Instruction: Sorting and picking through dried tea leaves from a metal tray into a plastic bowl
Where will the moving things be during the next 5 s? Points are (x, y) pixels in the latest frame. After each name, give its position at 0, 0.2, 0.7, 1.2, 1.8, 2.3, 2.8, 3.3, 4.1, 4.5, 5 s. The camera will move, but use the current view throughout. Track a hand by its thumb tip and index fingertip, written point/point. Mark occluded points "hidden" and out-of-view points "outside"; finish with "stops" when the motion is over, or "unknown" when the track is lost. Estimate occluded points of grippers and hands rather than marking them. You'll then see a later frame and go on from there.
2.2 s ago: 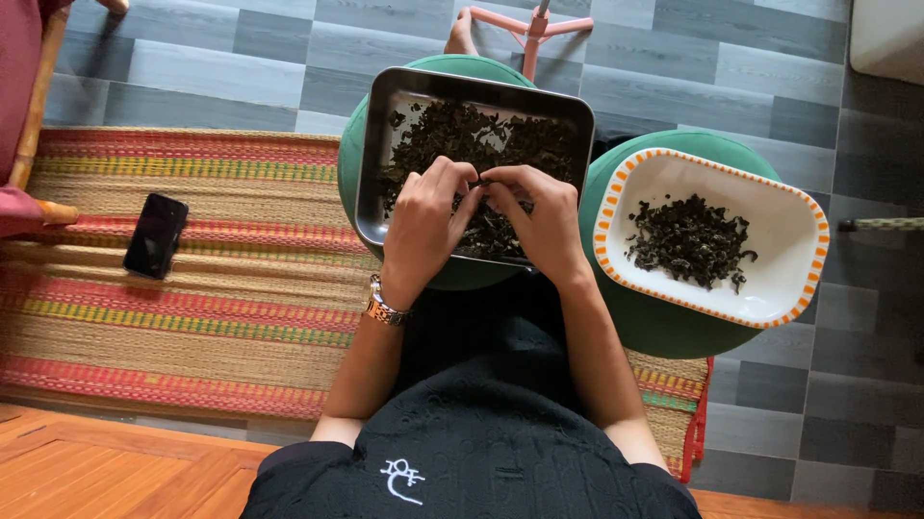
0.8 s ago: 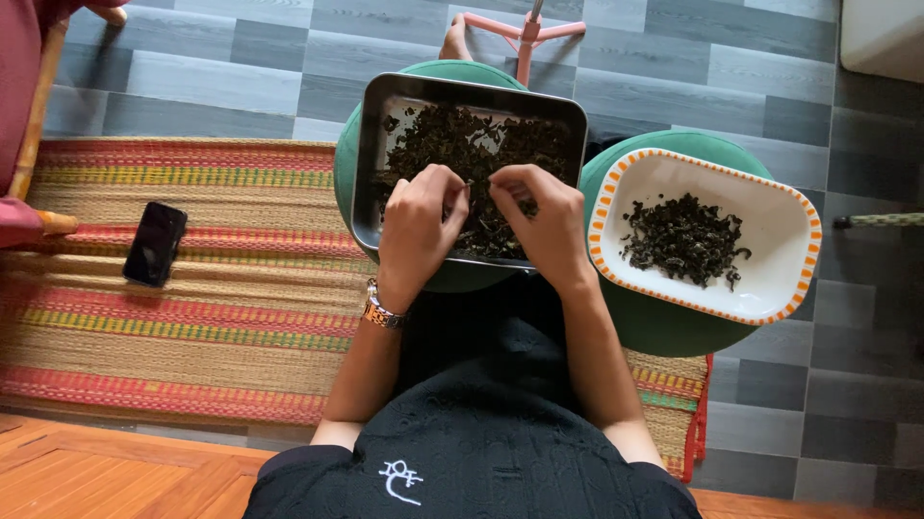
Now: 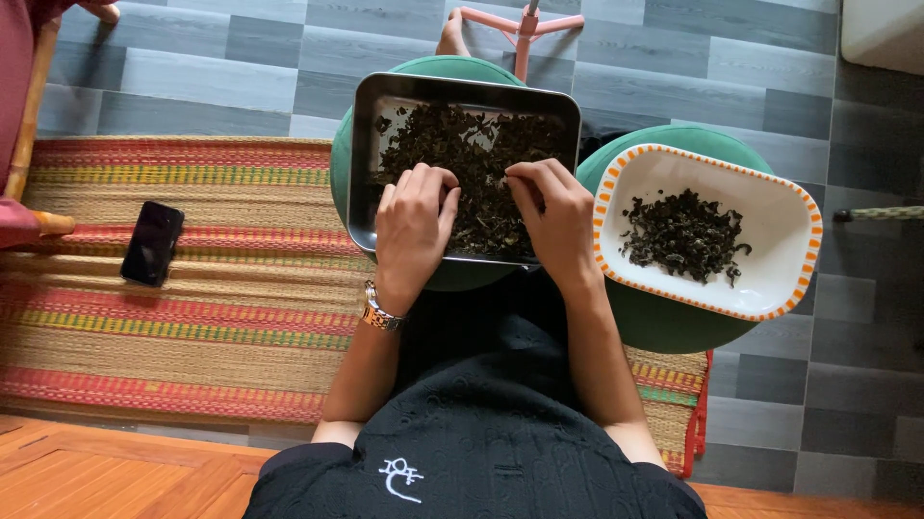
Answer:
left hand: (459, 190)/(455, 187) (461, 186)/(457, 184) (460, 190)/(458, 186) (465, 191)/(458, 186) (465, 189)/(459, 184) (467, 190)/(459, 185) (465, 192)/(457, 186) (466, 192)/(458, 187) (470, 197)/(462, 147) (466, 198)/(475, 175) (480, 197)/(479, 183)
right hand: (510, 175)/(505, 172) (500, 188)/(496, 182) (496, 204)/(489, 183) (492, 198)/(494, 194) (482, 213)/(488, 188) (490, 204)/(490, 195) (510, 179)/(509, 169) (505, 181)/(501, 169) (484, 205)/(483, 156) (487, 199)/(480, 179) (488, 196)/(484, 181)

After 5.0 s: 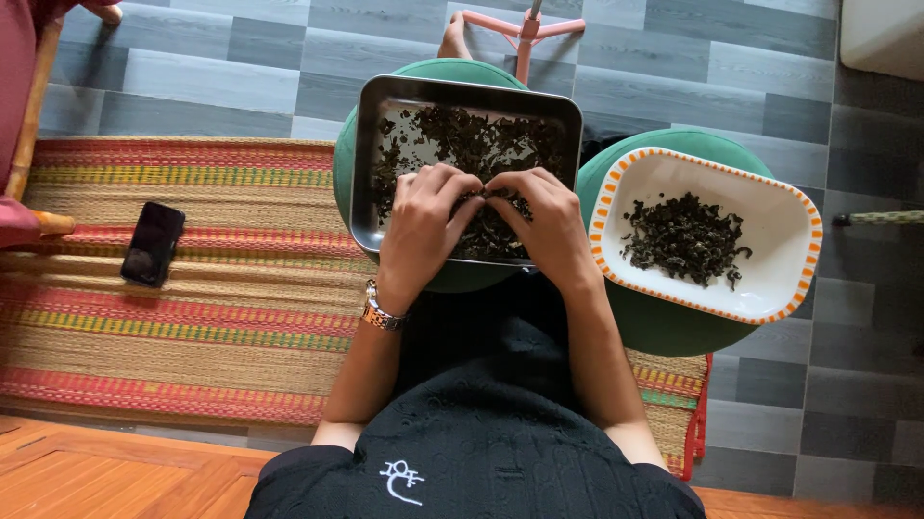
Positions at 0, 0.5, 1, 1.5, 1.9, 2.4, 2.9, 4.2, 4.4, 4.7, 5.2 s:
pinch of dried tea leaves: (484, 193) (482, 195) (484, 191) (482, 195) (480, 194) (541, 201) (748, 249) hidden hidden hidden hidden
left hand: (483, 200)/(482, 187) (481, 204)/(474, 197) (486, 200)/(478, 187) (482, 201)/(483, 187) (477, 196)/(477, 187) (453, 180)/(451, 172) (414, 167)/(409, 158) (502, 172)/(512, 157) (491, 187)/(496, 174) (490, 175)/(489, 176) (465, 168)/(480, 174)
right hand: (491, 199)/(488, 185) (486, 199)/(476, 181) (503, 187)/(490, 171) (494, 200)/(481, 175) (488, 204)/(481, 175) (545, 201)/(547, 192) (758, 247)/(764, 250) (735, 256)/(736, 257) (731, 258)/(733, 259) (731, 259)/(735, 260) (700, 252)/(702, 251)

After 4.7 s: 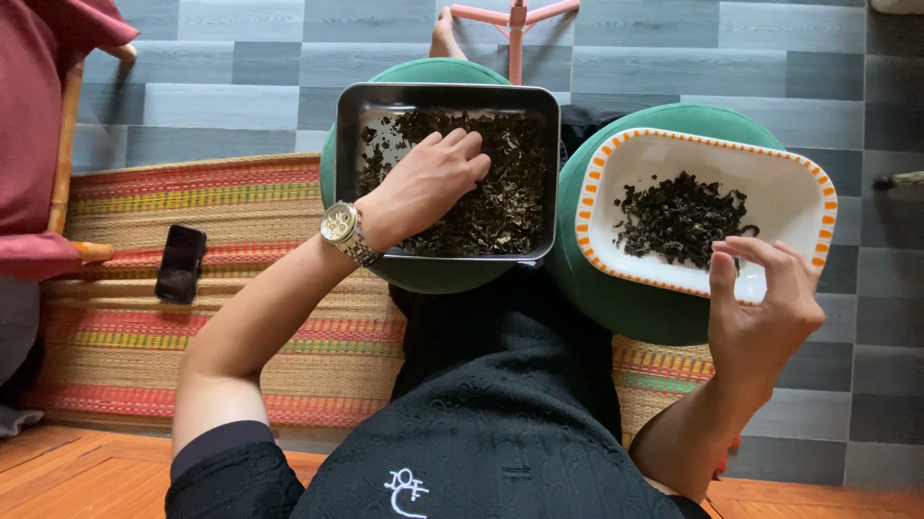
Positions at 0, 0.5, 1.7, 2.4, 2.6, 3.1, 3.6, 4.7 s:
small clump of dried tea leaves: hidden hidden hidden hidden (491, 154) (462, 141) (457, 151) hidden
left hand: (472, 177)/(471, 178) (445, 173)/(460, 178) (478, 218)/(474, 213) (479, 151)/(493, 149) (491, 162)/(482, 155) (447, 142)/(470, 125) (446, 152)/(461, 136) (482, 231)/(484, 224)
right hand: (725, 246)/(730, 246) (685, 243)/(689, 241) (536, 214)/(524, 215) (706, 229)/(714, 233) (703, 228)/(709, 227) (650, 212)/(661, 207) (589, 221)/(599, 212) (521, 257)/(532, 257)

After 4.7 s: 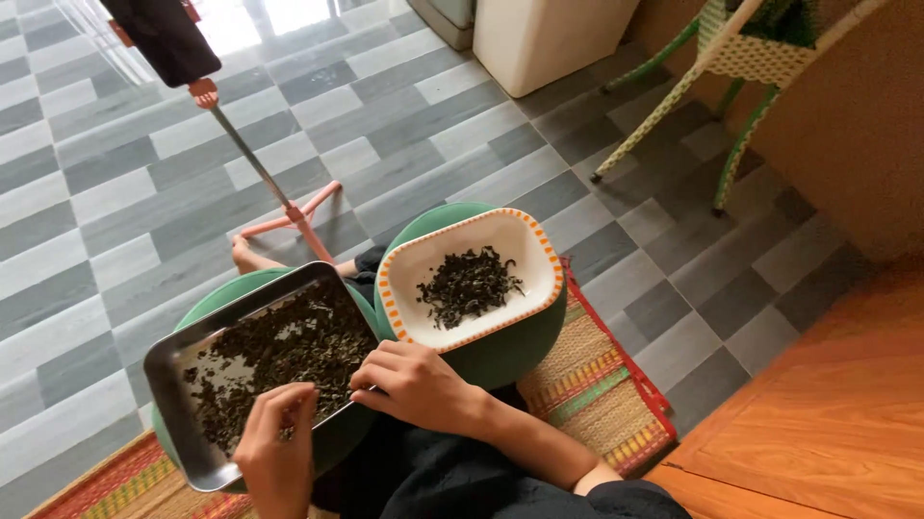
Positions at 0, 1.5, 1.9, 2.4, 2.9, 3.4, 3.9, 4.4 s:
left hand: (315, 393)/(312, 387) (343, 381)/(339, 379) (318, 399)/(314, 403) (313, 396)/(312, 399) (283, 399)/(257, 388) (293, 384)/(277, 381) (276, 387)/(263, 371) (284, 380)/(275, 363)
right hand: (350, 392)/(360, 387) (403, 351)/(388, 358) (394, 339)/(400, 342) (422, 329)/(424, 330) (519, 264)/(519, 255) (443, 325)/(444, 320) (412, 350)/(409, 339) (361, 359)/(357, 351)

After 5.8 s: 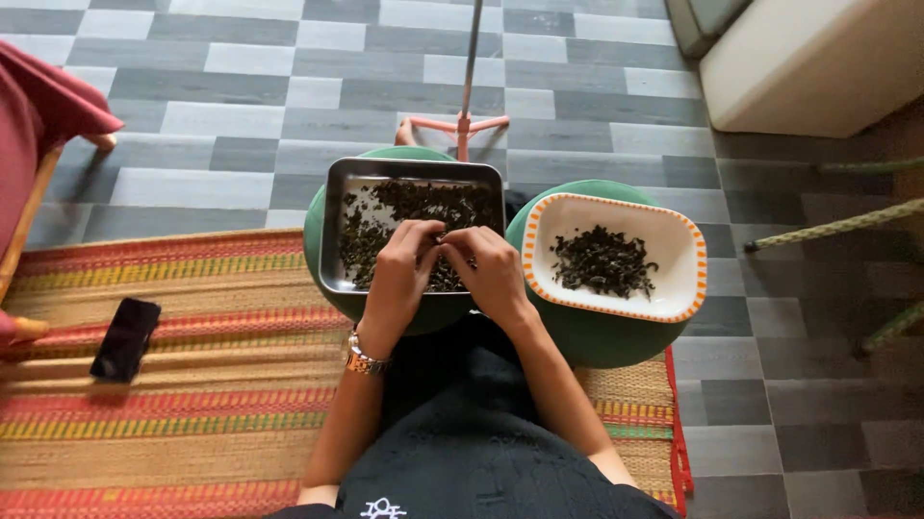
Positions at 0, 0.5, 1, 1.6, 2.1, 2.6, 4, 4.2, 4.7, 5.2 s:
left hand: (439, 248)/(443, 223) (426, 238)/(430, 224) (433, 236)/(431, 231) (427, 224)/(429, 227) (435, 233)/(425, 217) (415, 220)/(416, 220) (470, 229)/(452, 203) (467, 223)/(452, 211) (443, 189)/(445, 196) (433, 194)/(445, 188)
right hand: (443, 244)/(445, 239) (505, 238)/(502, 239) (612, 249)/(623, 243) (462, 252)/(463, 242) (437, 241)/(432, 230) (528, 247)/(528, 246) (599, 283)/(605, 277) stops

